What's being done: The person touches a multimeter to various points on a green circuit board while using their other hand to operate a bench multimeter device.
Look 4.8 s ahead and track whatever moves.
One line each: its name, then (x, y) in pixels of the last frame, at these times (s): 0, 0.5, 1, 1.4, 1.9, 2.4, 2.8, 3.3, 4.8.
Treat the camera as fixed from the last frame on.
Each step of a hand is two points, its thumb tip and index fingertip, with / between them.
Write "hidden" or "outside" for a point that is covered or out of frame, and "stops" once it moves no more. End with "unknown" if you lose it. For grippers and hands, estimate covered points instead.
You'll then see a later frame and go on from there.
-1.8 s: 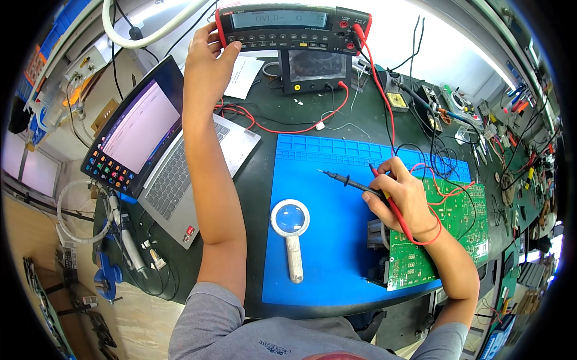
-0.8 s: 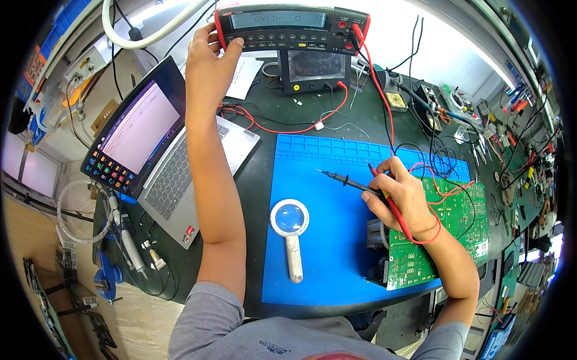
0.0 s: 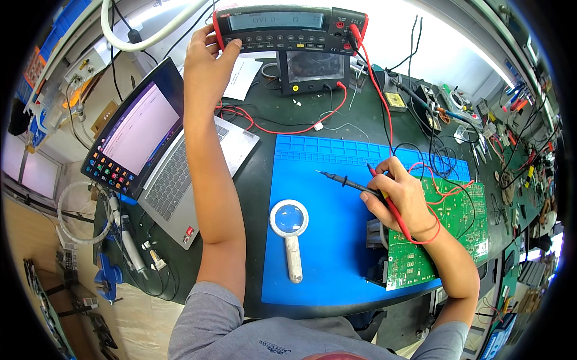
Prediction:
black multimeter test probe: (360, 187) (360, 187) (360, 187) (361, 185) (376, 176) (332, 107) (340, 122) (330, 110) (355, 134)
red and yellow multimeter test probe: (389, 203) (390, 203) (390, 203) (392, 202) (400, 198) (421, 215) (395, 223) (408, 206) (387, 233)
left hand: (240, 41)/(213, 28) (239, 41)/(216, 29) (240, 40)/(213, 27) (245, 45)/(219, 28) (358, 183)/(376, 163) (338, 125)/(344, 126) (351, 130)/(357, 135) (340, 120)/(350, 125) (361, 150)/(365, 156)

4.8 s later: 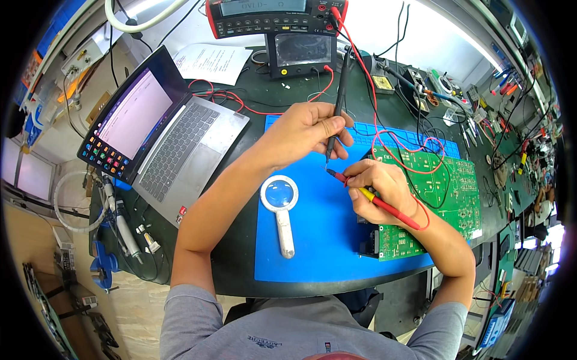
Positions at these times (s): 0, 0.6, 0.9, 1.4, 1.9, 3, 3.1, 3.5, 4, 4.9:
black multimeter test probe: (339, 105) (343, 109) (342, 110) (371, 153) (367, 160) (366, 162) (366, 162) (366, 161) (365, 163) (370, 161)
red and yellow multimeter test probe: (375, 200) (375, 197) (377, 195) (394, 167) (390, 167) (386, 166) (386, 166) (387, 167) (385, 168) (394, 168)
left hand: (345, 119)/(350, 127) (347, 127)/(350, 134) (348, 128)/(350, 134) (351, 154)/(349, 147) (232, 31)/(213, 30) (222, 31)/(215, 27) (222, 30)/(215, 27) (222, 31)/(216, 27) (232, 29)/(215, 28) (222, 25)/(223, 29)
right hand: (352, 189)/(356, 183) (352, 189)/(356, 182) (354, 188)/(358, 180) (374, 149)/(366, 151) (366, 150)/(361, 155) (362, 154)/(361, 156) (361, 156)/(360, 156) (362, 156)/(361, 156) (359, 158)/(360, 156) (375, 150)/(367, 150)

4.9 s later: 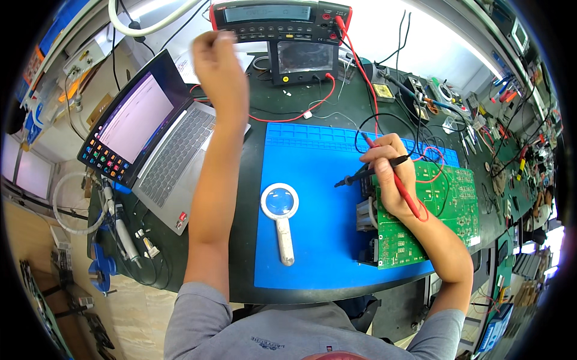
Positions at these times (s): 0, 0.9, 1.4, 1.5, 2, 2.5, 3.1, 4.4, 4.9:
black multimeter test probe: (371, 171) (338, 108) (335, 111) (338, 111) (337, 112) (332, 108) (343, 112) (339, 110) (335, 107)
red and yellow multimeter test probe: (395, 178) (419, 162) (408, 154) (412, 153) (411, 152) (409, 151) (407, 150) (414, 158) (413, 159)
left hand: (228, 32)/(229, 36) (352, 116)/(355, 136) (342, 111)/(349, 131) (345, 111)/(352, 132) (344, 111)/(352, 131) (343, 110)/(350, 129) (354, 121)/(361, 142) (346, 111)/(357, 133) (346, 110)/(353, 131)
right hand: (377, 161)/(368, 160) (396, 148)/(387, 136) (374, 153)/(370, 148) (378, 151)/(374, 147) (376, 154)/(373, 154) (376, 153)/(373, 152) (383, 154)/(375, 157) (389, 166)/(378, 157) (389, 167)/(377, 159)

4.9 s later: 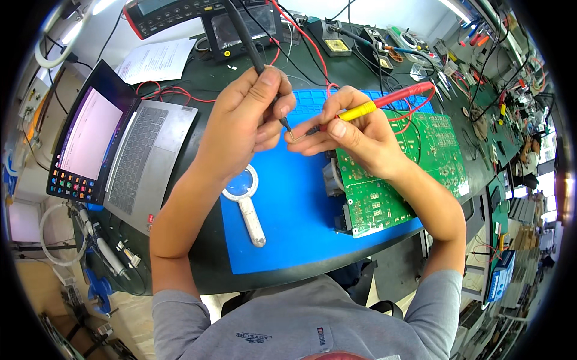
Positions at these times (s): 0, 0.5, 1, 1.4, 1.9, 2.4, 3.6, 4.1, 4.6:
red and yellow multimeter test probe: (368, 107) (370, 111) (371, 111) (371, 110) (367, 108) (369, 119) (361, 126) stops
left hand: (271, 67)/(287, 89) (277, 70)/(293, 97) (280, 71)/(295, 96) (281, 71)/(295, 98) (279, 69)/(293, 93) (279, 67)/(291, 92) unknown
right hand: (337, 122)/(324, 115) (336, 123)/(326, 116) (336, 123)/(328, 119) (337, 123)/(329, 118) (332, 119)/(326, 116) (340, 116)/(329, 117) (327, 129)/(321, 126) unknown

